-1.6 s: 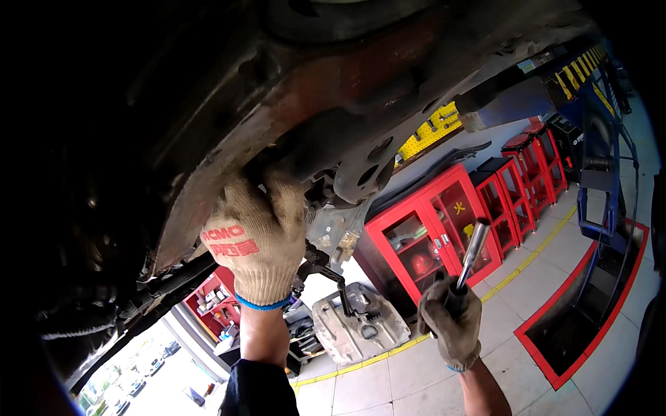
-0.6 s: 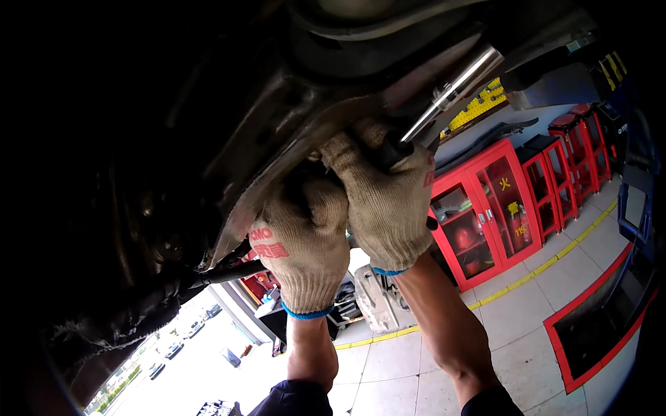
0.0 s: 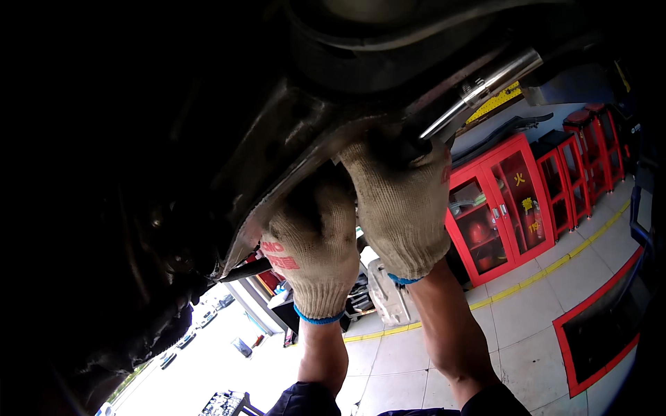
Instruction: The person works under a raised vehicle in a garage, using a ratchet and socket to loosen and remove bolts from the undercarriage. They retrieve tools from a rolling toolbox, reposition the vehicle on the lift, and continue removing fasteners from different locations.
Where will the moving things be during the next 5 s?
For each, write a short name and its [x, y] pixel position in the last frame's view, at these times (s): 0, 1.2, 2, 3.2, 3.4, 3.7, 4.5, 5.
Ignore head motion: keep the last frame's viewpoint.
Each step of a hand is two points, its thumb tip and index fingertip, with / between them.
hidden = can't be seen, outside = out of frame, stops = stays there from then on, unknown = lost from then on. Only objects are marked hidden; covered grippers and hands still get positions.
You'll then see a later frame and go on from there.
ratchet with black-grip extension and socket: [411, 149] [372, 195] [436, 116] [454, 355] [450, 356] [458, 382] outside [329, 406]
black rubber hose: [246, 269] [246, 269] [255, 289] [218, 253] [216, 264] [208, 308] [173, 301] [190, 299]
left hand: [346, 191]/[317, 165] [341, 178]/[310, 154] [334, 248]/[312, 235] [250, 252]/[245, 229] [248, 259]/[242, 245] [233, 307]/[230, 282] [190, 332]/[201, 315] [306, 327]/[307, 303]
right hand: [325, 152]/[335, 146] [321, 181]/[334, 132] [352, 180]/[358, 140] [440, 339]/[445, 325] [432, 341]/[438, 327] [445, 363]/[452, 350] outside/[446, 410] [331, 380]/[365, 379]

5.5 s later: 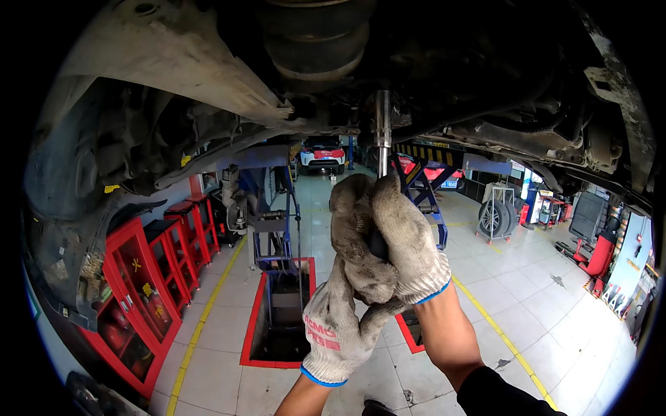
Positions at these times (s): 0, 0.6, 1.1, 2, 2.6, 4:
ratchet with black-grip extension and socket: [379, 224] [389, 238] [371, 228] [370, 247] [383, 237] [362, 229]
left hand: [408, 306]/[348, 250] [411, 283]/[360, 247] [371, 282]/[405, 238] [394, 192]/[394, 213] [383, 189]/[399, 184] [375, 191]/[379, 180]
right hand: [389, 175]/[342, 213] [393, 185]/[347, 186] [419, 334]/[430, 298] [381, 280]/[336, 272] [377, 260]/[359, 243] [351, 265]/[368, 246]

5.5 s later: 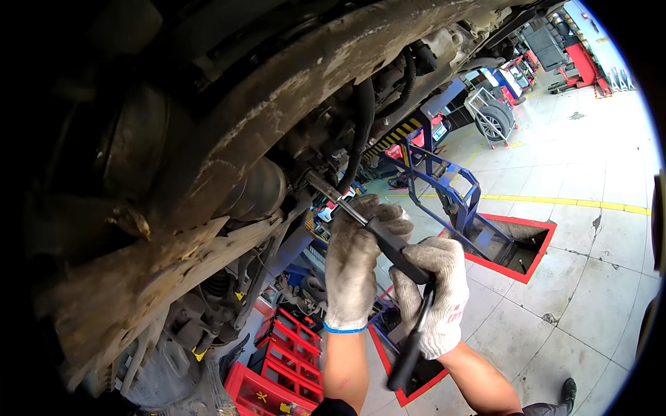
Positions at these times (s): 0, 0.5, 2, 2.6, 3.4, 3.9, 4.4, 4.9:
ratchet with black-grip extension and socket: [391, 245] [398, 251] [422, 234] [421, 215] [483, 271] [508, 287] [507, 292] [545, 298]
left hand: [372, 227]/[374, 201] [379, 221]/[381, 204] [380, 204]/[408, 190] [385, 183]/[411, 182] [355, 154]/[369, 125] [340, 162]/[349, 135] [352, 147]/[343, 132] [351, 143]/[352, 124]
right hand: [399, 273]/[411, 254] [410, 265]/[405, 252] [434, 251]/[437, 242] [437, 272]/[444, 243] [457, 318]/[489, 279] [491, 333]/[503, 288] [482, 339]/[508, 290] [522, 336]/[534, 299]

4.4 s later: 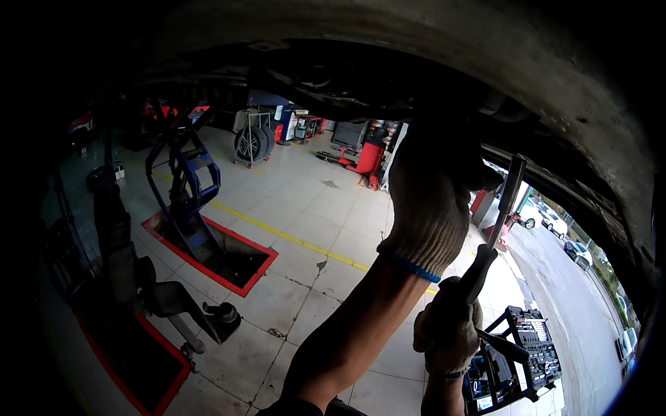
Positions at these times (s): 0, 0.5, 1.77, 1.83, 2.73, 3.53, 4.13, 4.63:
ratchet with black-grip extension and socket: [478, 272] [478, 279] [332, 203] [325, 202] [333, 138] [337, 199] [324, 215] [342, 211]
left hand: [422, 111]/[454, 110] [443, 118]/[466, 119] [343, 161]/[325, 150] [339, 168]/[322, 155] [347, 145]/[317, 148] [353, 168]/[345, 192] [349, 170]/[328, 176] [379, 167]/[340, 177]
right hand: [471, 301]/[443, 280] [469, 302]/[446, 288] [300, 263]/[299, 238] [308, 255]/[304, 234] [348, 206]/[312, 203] [334, 210]/[325, 213] [327, 222]/[293, 224] [352, 213]/[329, 210]

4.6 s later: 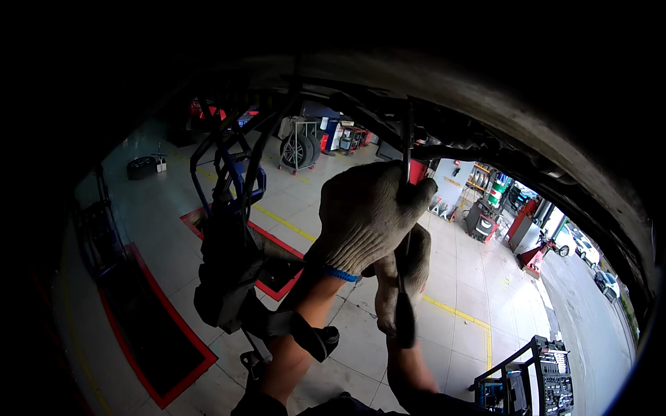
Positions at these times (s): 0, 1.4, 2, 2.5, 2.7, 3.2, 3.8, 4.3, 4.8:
ratchet with black-grip extension and socket: [403, 234] [371, 220] [355, 211] [358, 222] [378, 230] [393, 218] [371, 232] [389, 225] [380, 232]
left hand: [441, 195]/[401, 200] [394, 198]/[393, 189] [358, 157]/[362, 145] [363, 156]/[371, 157] [415, 182]/[383, 196] [397, 179]/[401, 186] [404, 190]/[386, 198] [396, 189]/[404, 182] [404, 200]/[386, 196]
right hand: [413, 238]/[389, 232] [388, 242]/[350, 236] [371, 238]/[360, 220] [386, 234]/[359, 224] [377, 239]/[369, 221] [399, 231]/[388, 220] [410, 247]/[372, 218] [386, 236]/[393, 217] [377, 238]/[382, 219]

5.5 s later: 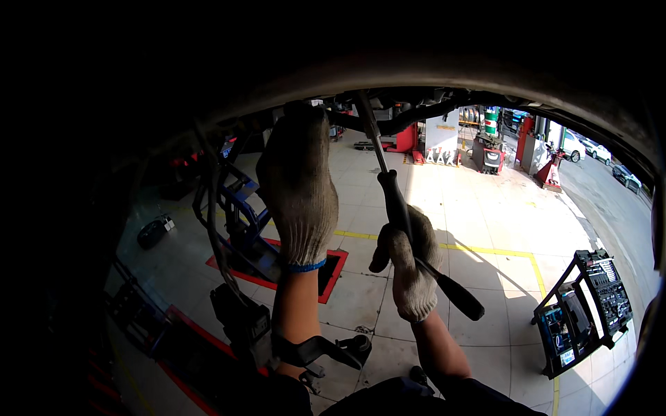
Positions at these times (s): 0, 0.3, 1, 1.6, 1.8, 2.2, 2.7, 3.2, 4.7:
ratchet with black-grip extension and socket: [396, 206] [424, 226] [428, 228] [436, 229] [440, 231] [453, 244] outside hidden hidden
small dark bolts: hidden hidden hidden hidden hidden hidden [445, 392] outside hidden
left hand: [330, 149]/[340, 106] [359, 118]/[380, 79] [366, 118]/[356, 75] [382, 115]/[368, 87] [372, 122]/[360, 80] [384, 179]/[374, 153] [435, 356]/[467, 375] outside unknown
right hand: [394, 231]/[396, 210] [419, 253]/[418, 225] [428, 255]/[423, 227] [434, 255]/[429, 229] [439, 254]/[433, 222] [455, 271]/[447, 241] outside unknown

